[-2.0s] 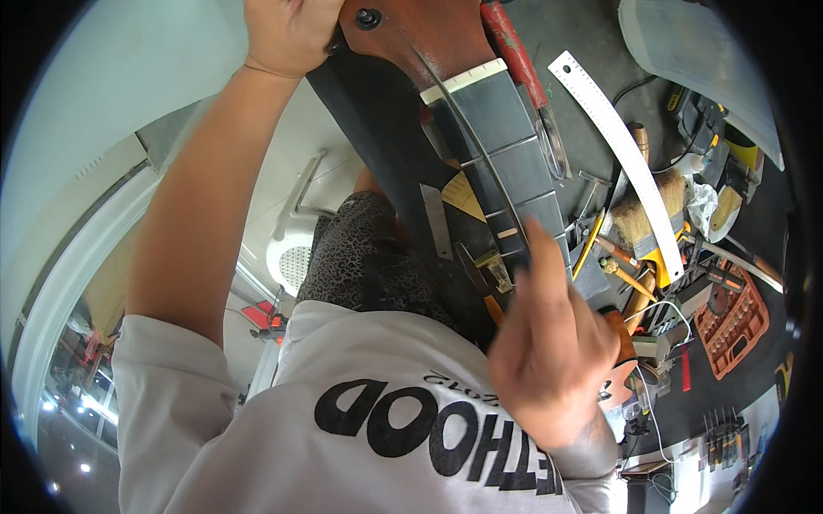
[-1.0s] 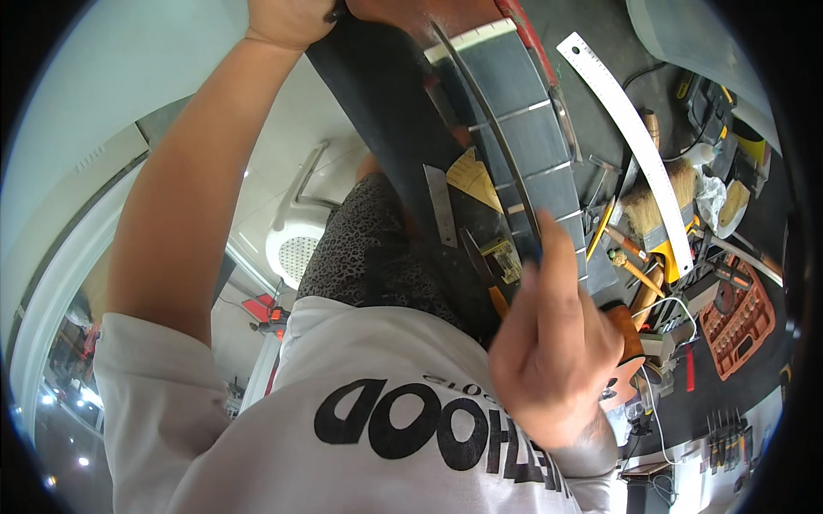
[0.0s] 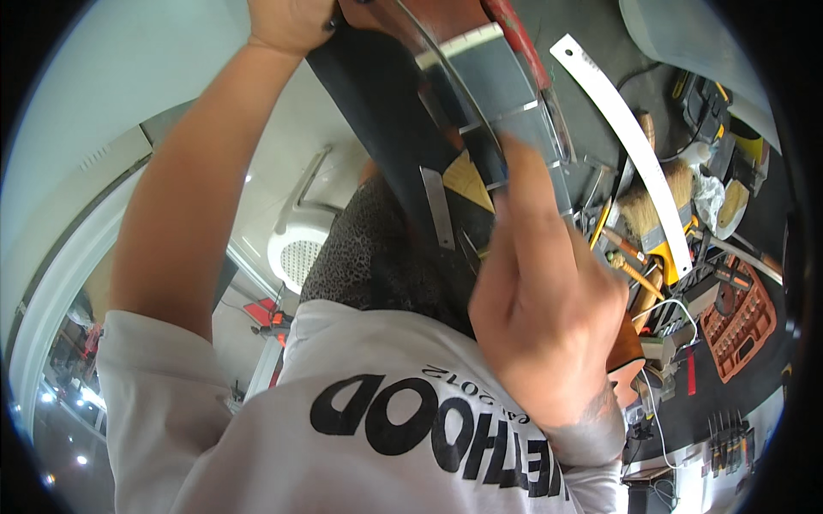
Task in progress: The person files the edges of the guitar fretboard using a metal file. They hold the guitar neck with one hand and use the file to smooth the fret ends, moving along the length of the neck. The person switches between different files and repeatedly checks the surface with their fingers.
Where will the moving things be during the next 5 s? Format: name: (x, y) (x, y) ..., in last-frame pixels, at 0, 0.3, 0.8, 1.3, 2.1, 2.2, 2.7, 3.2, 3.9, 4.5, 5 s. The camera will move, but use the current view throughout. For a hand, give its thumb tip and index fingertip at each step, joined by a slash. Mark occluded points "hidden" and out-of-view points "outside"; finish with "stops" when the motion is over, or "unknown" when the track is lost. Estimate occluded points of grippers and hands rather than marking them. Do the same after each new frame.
metal file with blue handle: (472, 100) (489, 113) (479, 108) (489, 124) (497, 129) (501, 128) (507, 131) (510, 146) (514, 145) (514, 159) (500, 149)
right hand: (527, 226)/(521, 156) (537, 232)/(535, 161) (534, 239)/(530, 173) (531, 247)/(533, 173) (529, 231)/(534, 203) (528, 229)/(534, 203) (537, 231)/(535, 191) (544, 245)/(541, 208) (549, 252)/(539, 201) (551, 262)/(543, 216) (525, 269)/(522, 218)

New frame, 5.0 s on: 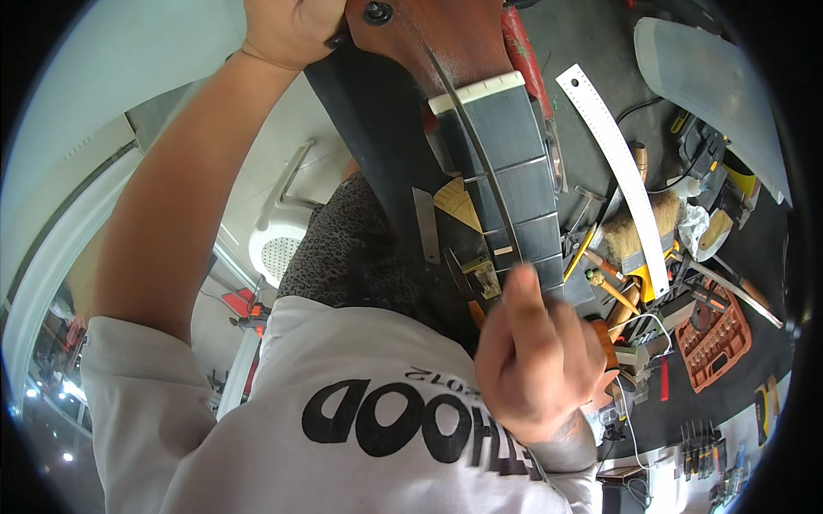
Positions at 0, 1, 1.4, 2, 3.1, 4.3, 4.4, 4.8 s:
metal file with blue handle: (496, 190) (507, 203) (480, 145) (479, 153) (477, 140) (515, 233) (477, 146) (513, 230)
right hand: (509, 303)/(512, 264) (528, 301)/(524, 271) (522, 258)/(506, 209) (511, 253)/(497, 219) (524, 264)/(513, 224) (528, 302)/(524, 271) (512, 259)/(498, 213) (527, 304)/(528, 277)

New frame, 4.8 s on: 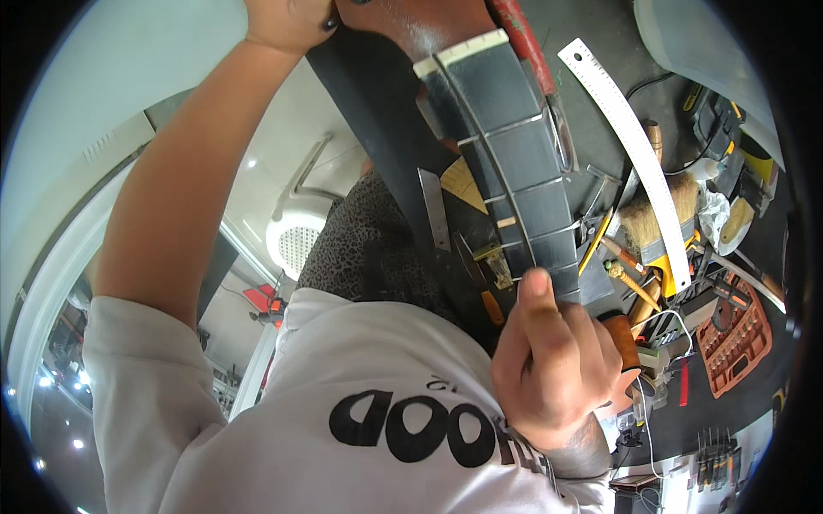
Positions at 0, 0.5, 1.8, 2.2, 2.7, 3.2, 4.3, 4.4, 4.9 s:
metal file with blue handle: (512, 200) (506, 189) (672, 297) (668, 305) (679, 341) (674, 331) hidden hidden hidden
white plastic chair: (297, 240) (297, 240) (297, 240) (297, 240) (297, 240) (298, 246) (272, 82) (275, 82) hidden
left hand: outside outside outside (311, 181)/(304, 153) (318, 163)/(312, 142) (318, 227)/(334, 200) (298, 48)/(301, 36) (299, 45)/(300, 32) (296, 37)/(299, 1)
right hand: (533, 283)/(527, 247) (530, 275)/(516, 230) (616, 328)/(652, 328) (614, 346)/(631, 327) (633, 351)/(633, 328) (643, 346)/(651, 309) unknown

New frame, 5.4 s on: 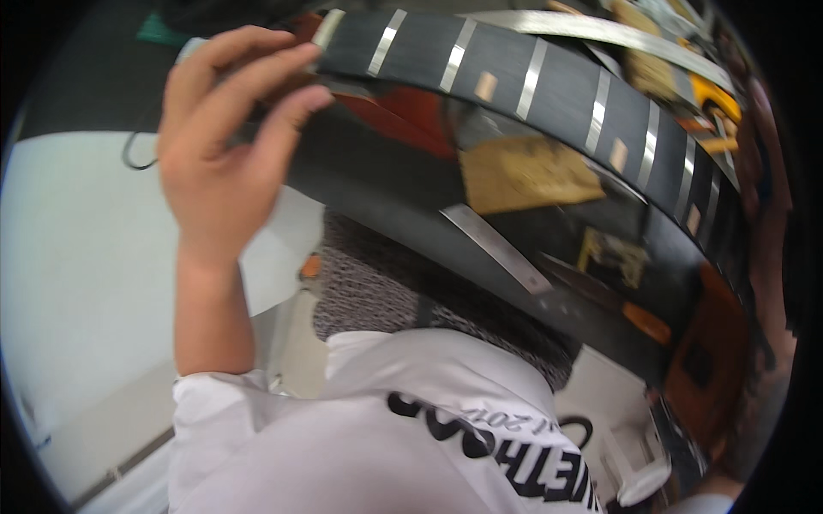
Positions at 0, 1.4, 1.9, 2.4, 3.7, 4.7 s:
metal file with blue handle: hidden (609, 241) (609, 241) (609, 241) (609, 241) (622, 284)
short steel ruler: (498, 247) (524, 280) (531, 57) (531, 79) (538, 67) (503, 226)
left hand: (299, 99)/(297, 52) (388, 214)/(383, 169) (370, 50)/(377, 30) (389, 64)/(404, 48) (391, 55)/(404, 40) (351, 140)/(312, 86)
right hand: (753, 116)/(726, 65) (558, 310)/(561, 293) (599, 113)/(594, 73) (591, 115)/(593, 88) (617, 120)/(611, 85) (632, 331)/(656, 309)

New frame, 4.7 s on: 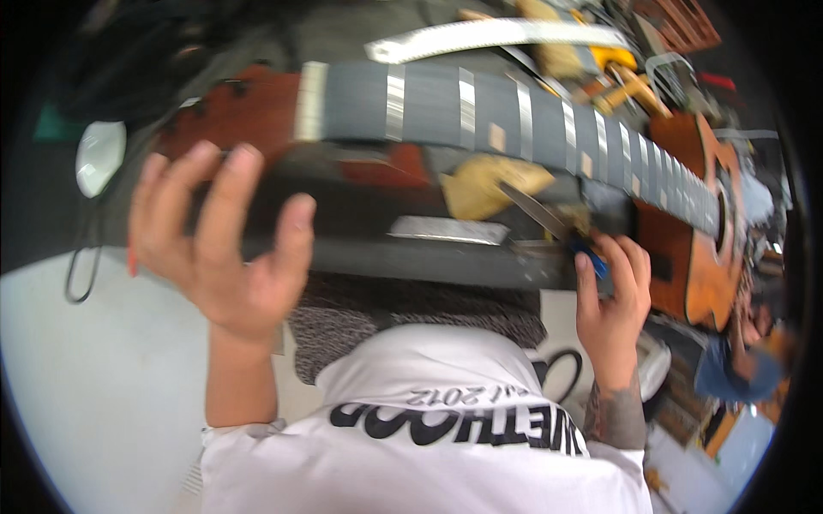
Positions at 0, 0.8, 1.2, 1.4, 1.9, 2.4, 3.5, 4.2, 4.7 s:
metal file with blue handle: (556, 227) (562, 236) (538, 309) (525, 349) (456, 262) (501, 77) (506, 125) (478, 136) (421, 137)
left hand: (282, 193)/(237, 147) (343, 205)/(310, 169) (426, 295)/(431, 282) (419, 309)/(413, 304) (311, 252)/(277, 227) (204, 166)/(144, 142) (382, 168)/(236, 110) (382, 191)/(162, 148) (391, 206)/(158, 160)
right hand: (579, 261)/(593, 235) (590, 281)/(605, 271) (576, 342)/(592, 338) (566, 353)/(588, 339) (573, 274)/(585, 242) (612, 141)/(562, 78) (611, 159)/(533, 88) (590, 150)/(511, 86) (558, 139)/(478, 82)

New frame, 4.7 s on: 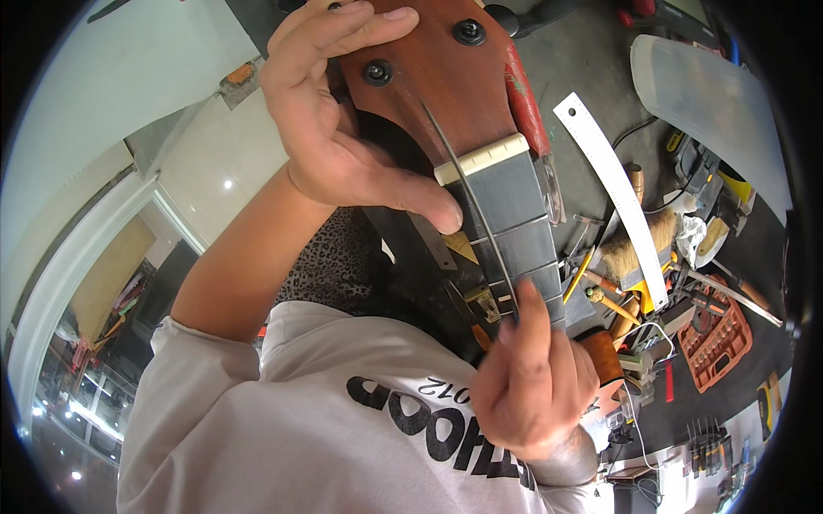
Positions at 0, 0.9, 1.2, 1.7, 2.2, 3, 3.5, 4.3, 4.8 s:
metal file with blue handle: (490, 238) (492, 211) (490, 206) (490, 202) (507, 245) (506, 232) (503, 242) (463, 190) (469, 200)
left hand: (427, 223)/(327, 15) (429, 207)/(323, 11) (420, 201)/(326, 7) (404, 195)/(402, 10) (414, 139)/outside (413, 121)/outside (415, 114)/outside (415, 127)/outside (414, 109)/outside
right hand: (524, 331)/(541, 286) (526, 316)/(542, 269) (522, 309)/(534, 261) (525, 304)/(534, 258) (521, 305)/(547, 279) (525, 301)/(531, 296) (520, 302)/(521, 288) (511, 295)/(510, 281) (518, 295)/(518, 281)

